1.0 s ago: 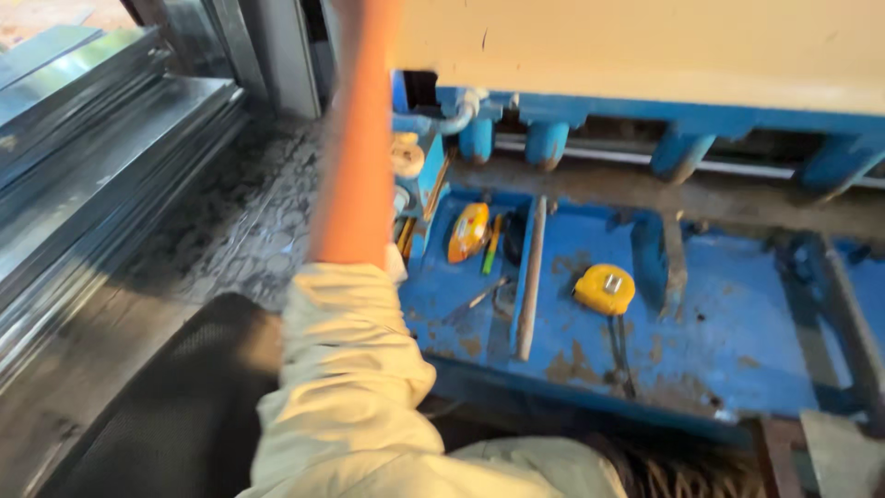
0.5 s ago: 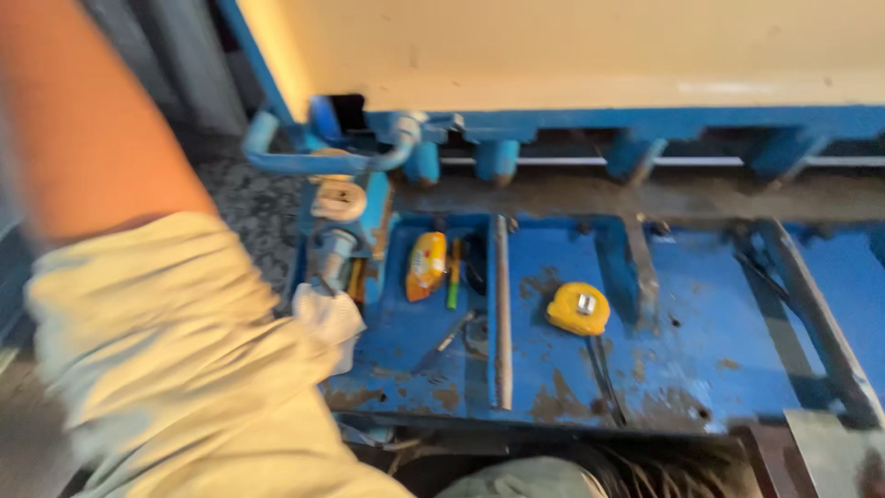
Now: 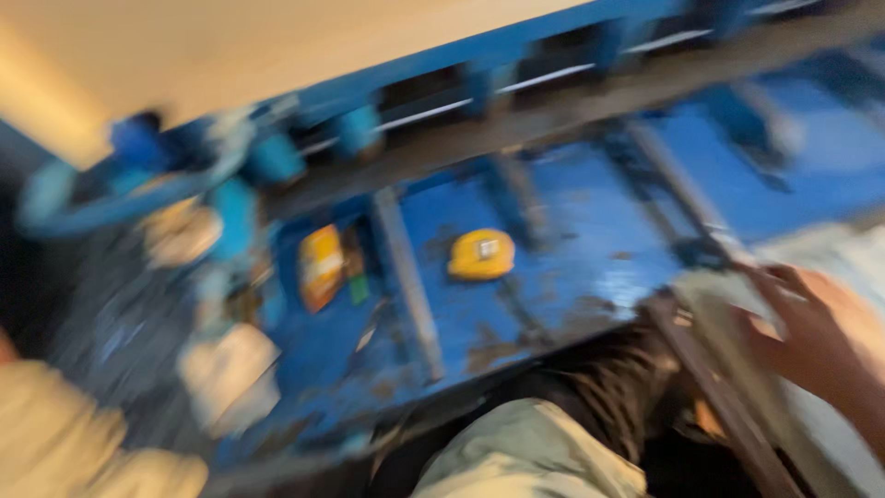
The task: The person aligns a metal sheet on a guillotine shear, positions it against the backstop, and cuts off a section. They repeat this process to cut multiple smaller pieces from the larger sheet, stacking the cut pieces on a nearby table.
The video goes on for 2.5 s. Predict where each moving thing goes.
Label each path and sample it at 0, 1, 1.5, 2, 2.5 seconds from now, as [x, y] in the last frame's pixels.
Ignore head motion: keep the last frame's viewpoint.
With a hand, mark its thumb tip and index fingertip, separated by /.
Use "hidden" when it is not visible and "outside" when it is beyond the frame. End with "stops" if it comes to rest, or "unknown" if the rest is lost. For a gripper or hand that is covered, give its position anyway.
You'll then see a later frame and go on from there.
right hand: [737, 309]/[741, 259] outside outside outside outside

